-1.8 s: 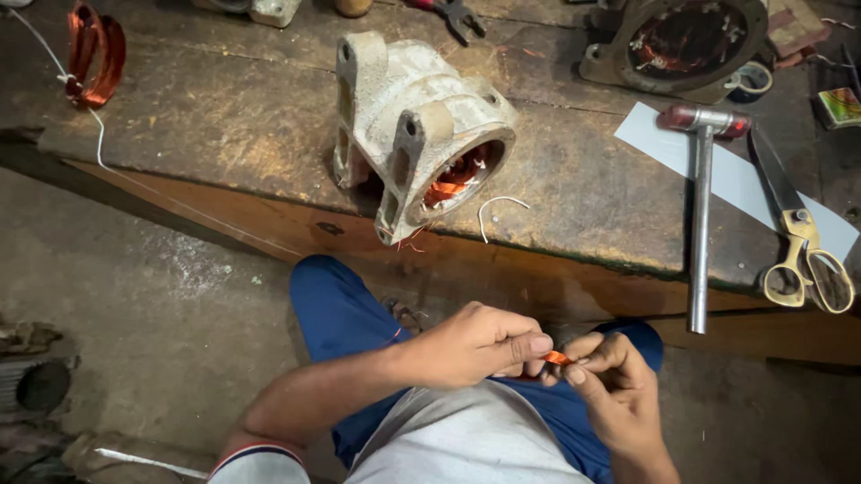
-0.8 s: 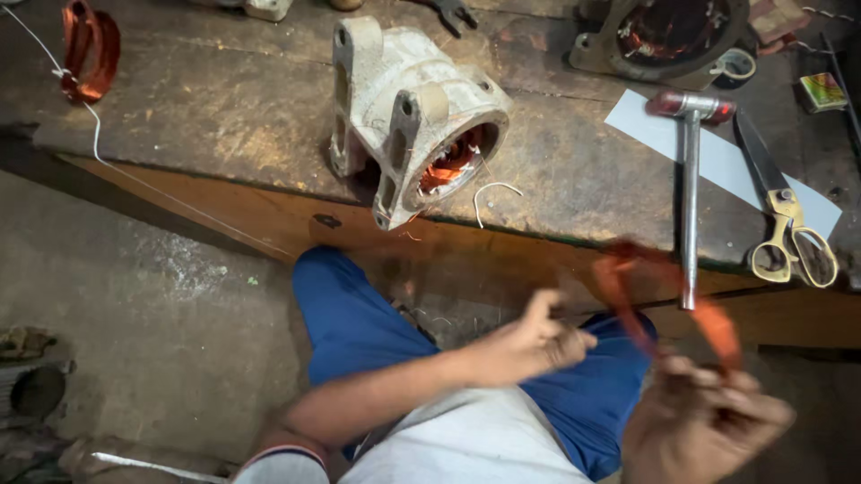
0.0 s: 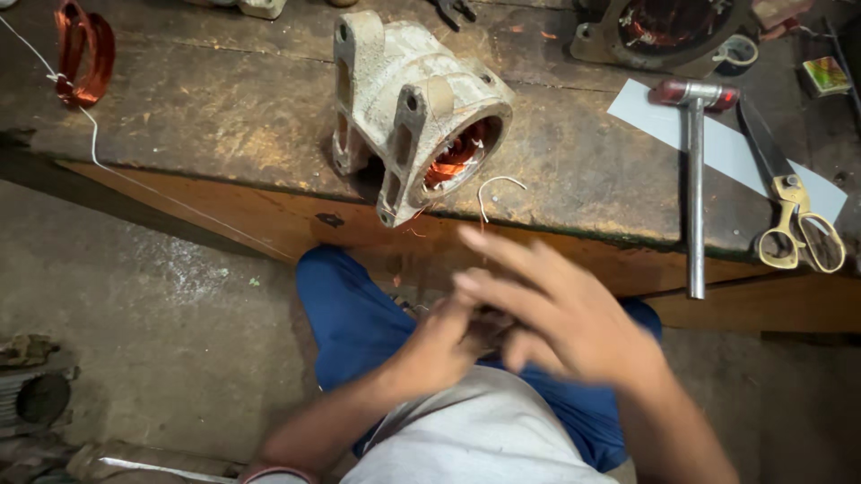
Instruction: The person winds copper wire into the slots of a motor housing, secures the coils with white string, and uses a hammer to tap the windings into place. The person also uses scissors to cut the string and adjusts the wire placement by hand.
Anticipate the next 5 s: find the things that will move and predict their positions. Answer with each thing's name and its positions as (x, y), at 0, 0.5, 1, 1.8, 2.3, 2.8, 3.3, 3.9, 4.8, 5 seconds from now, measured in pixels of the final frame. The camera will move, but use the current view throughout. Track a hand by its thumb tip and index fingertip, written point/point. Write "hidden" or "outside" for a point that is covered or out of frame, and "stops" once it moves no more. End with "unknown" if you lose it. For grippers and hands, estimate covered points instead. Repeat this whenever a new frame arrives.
off-white metal motor housing: (418, 114) (418, 114) (418, 114) (418, 114) (418, 114) (418, 114) (416, 108) (415, 96) (408, 94) (418, 93)
copper wire coil: (487, 323) (503, 239) (507, 230) (513, 225) (519, 212) (487, 148) (484, 143) (480, 137) (491, 121) (497, 127)
left hand: (500, 324)/(503, 282) (494, 250)/(495, 234) (478, 243)/(483, 215) (483, 237)/(487, 229) (492, 224)/(490, 222) (299, 128)/(311, 143) (421, 52)/(442, 33) (438, 64)/(479, 31) (430, 52)/(466, 25) (431, 48)/(459, 9)
right hand: (506, 352)/(484, 267) (496, 293)/(534, 231) (492, 285)/(537, 239) (497, 279)/(530, 240) (498, 245)/(527, 239) (471, 175)/(503, 180) (483, 179)/(492, 167) (480, 171)/(489, 154) (479, 147)/(490, 138) (468, 156)/(483, 143)

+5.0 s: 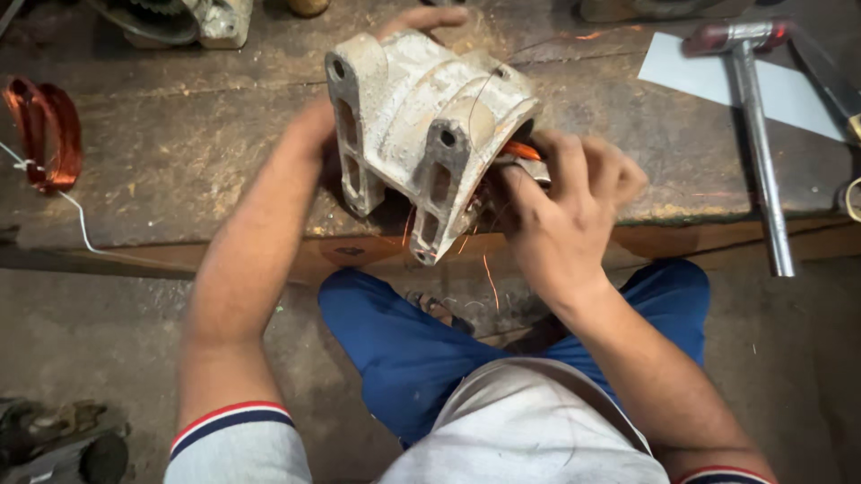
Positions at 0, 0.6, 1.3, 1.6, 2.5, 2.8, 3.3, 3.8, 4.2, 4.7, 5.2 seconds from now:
off-white metal motor housing: (426, 134) (420, 134) (420, 133) (416, 139) (428, 157) stops
copper wire coil: (519, 151) (509, 151) (531, 156) (525, 158) (496, 190) stops
brass-handled scissors: (841, 108) (841, 108) (841, 108) (841, 108) (841, 108) (826, 138) outside (689, 327) (639, 303) (627, 302) (626, 245)
long white insulation paper strip: (756, 86) (756, 86) (756, 86) (756, 86) (756, 86) (756, 86) (775, 150) (788, 172) (790, 178) (773, 177) (781, 172)
left hand: (430, 74)/(453, 17) (390, 65)/(406, 51) (377, 90)/(390, 82) (375, 88)/(388, 80) (299, 149)/(282, 127) (594, 428)/(615, 409) (686, 176)/(675, 118) (642, 196)/(650, 174) (651, 180)/(631, 109) (633, 165)/(632, 123) (637, 168)/(632, 121)
right hand: (491, 188)/(507, 174) (497, 174)/(509, 164) (504, 184)/(515, 169) (495, 182)/(512, 170) (593, 219)/(584, 188) (846, 209)/(848, 188) outside (664, 385)/(657, 381) (638, 368)/(615, 352) (627, 365)/(600, 354) (608, 289)/(598, 304)

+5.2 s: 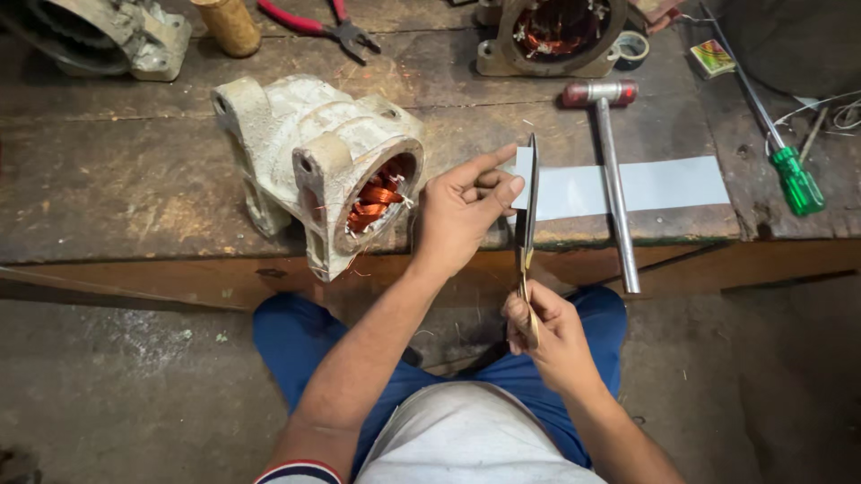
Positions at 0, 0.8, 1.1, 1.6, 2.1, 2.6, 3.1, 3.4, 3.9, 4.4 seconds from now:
brass-handled scissors: (526, 258) (565, 184) stops
small white insulation paper piece: (521, 177) (441, 302) (433, 312) (428, 317) (385, 225) (416, 216) (395, 221) hidden hidden hidden
left hand: (517, 186)/(513, 149) (425, 300)/(429, 292) (406, 304)/(411, 299) (390, 299)/(397, 298) (426, 321)/(396, 300) (458, 337)/(433, 312) (459, 337)/(440, 309) (464, 339)/(443, 313) (470, 343)/(456, 316) (355, 278)/(287, 266)
right hand: (509, 297)/(505, 314) (446, 341)/(445, 306) (447, 323)/(449, 305) (430, 325)/(422, 307) (403, 245)/(389, 226) (402, 215)/(410, 204) (405, 231)/(394, 201) (415, 224)/(391, 192) (401, 213)/(385, 188) (402, 212)/(384, 191)

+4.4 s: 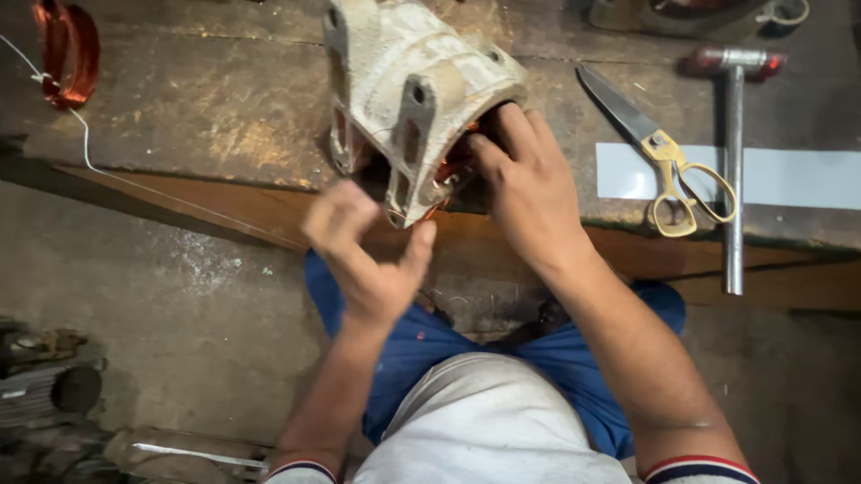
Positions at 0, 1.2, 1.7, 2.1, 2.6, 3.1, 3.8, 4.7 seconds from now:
off-white metal motor housing: (420, 102) (494, 53) (458, 64) (448, 50) (462, 67) (461, 69) (466, 132) (412, 111)
copper wire coil: (469, 149) (469, 149) (469, 149) (469, 149) (469, 149) (469, 149) hidden (447, 180)
left hand: (432, 229)/(369, 204) (470, 121)/outside (445, 120)/(420, 33) (389, 75)/(402, 19) (432, 109)/(411, 31) (414, 115)/(405, 37) (520, 106)/(482, 60) (380, 59)/(394, 41)
right hand: (491, 167)/(476, 139) (583, 134)/(589, 115) (582, 136)/(596, 124) (581, 136)/(595, 126) (585, 139)/(598, 131) (588, 141)/(599, 133) (587, 142)/(603, 148) (474, 200)/(445, 162)

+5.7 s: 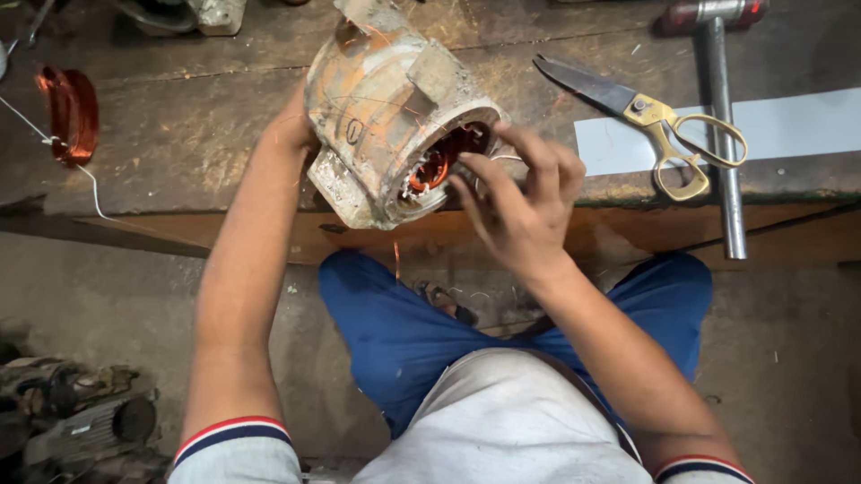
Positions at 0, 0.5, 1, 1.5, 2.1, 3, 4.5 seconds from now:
copper wire coil: (432, 172) (440, 171) (441, 168) (436, 173) (431, 178) (429, 191) (425, 186)
right hand: (455, 175)/(470, 152) (445, 168)/(463, 153) (446, 172)/(459, 153) (443, 178)/(458, 159) (438, 156)/(433, 137) (458, 170)/(452, 156) (456, 186)/(447, 159)

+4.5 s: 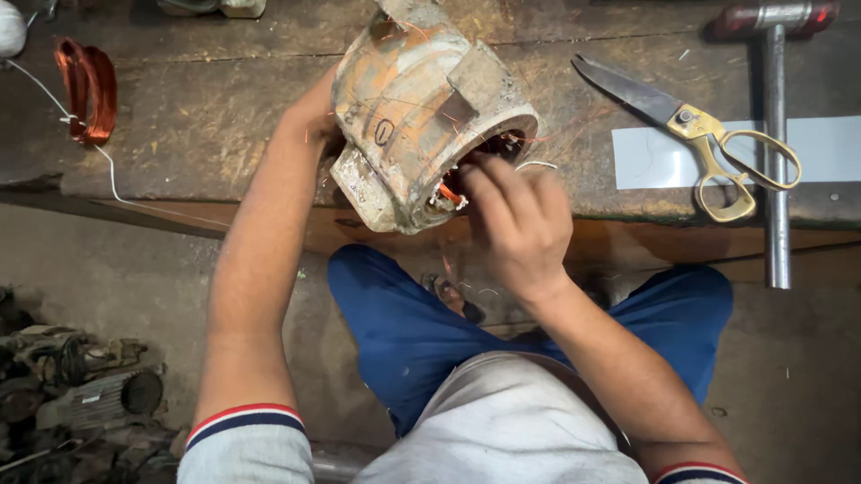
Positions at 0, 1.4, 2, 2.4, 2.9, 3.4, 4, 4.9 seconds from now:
off-white metal motor housing: (430, 118) (433, 113) (430, 108) (437, 116) (446, 105) (448, 107) (441, 108) (449, 101)
left hand: (384, 57)/(408, 56) (391, 64)/(415, 59) (396, 88)/(408, 62) (399, 66)/(419, 50) (393, 37)/(422, 41) (398, 66)/(410, 36) (398, 60)/(418, 39) (396, 47)/(421, 36)
right hand: (480, 188)/(473, 161) (485, 201)/(470, 178) (486, 209)/(456, 175) (481, 212)/(451, 180) (482, 215)/(458, 187) (487, 208)/(464, 188) (499, 209)/(464, 187) (490, 203)/(472, 179)

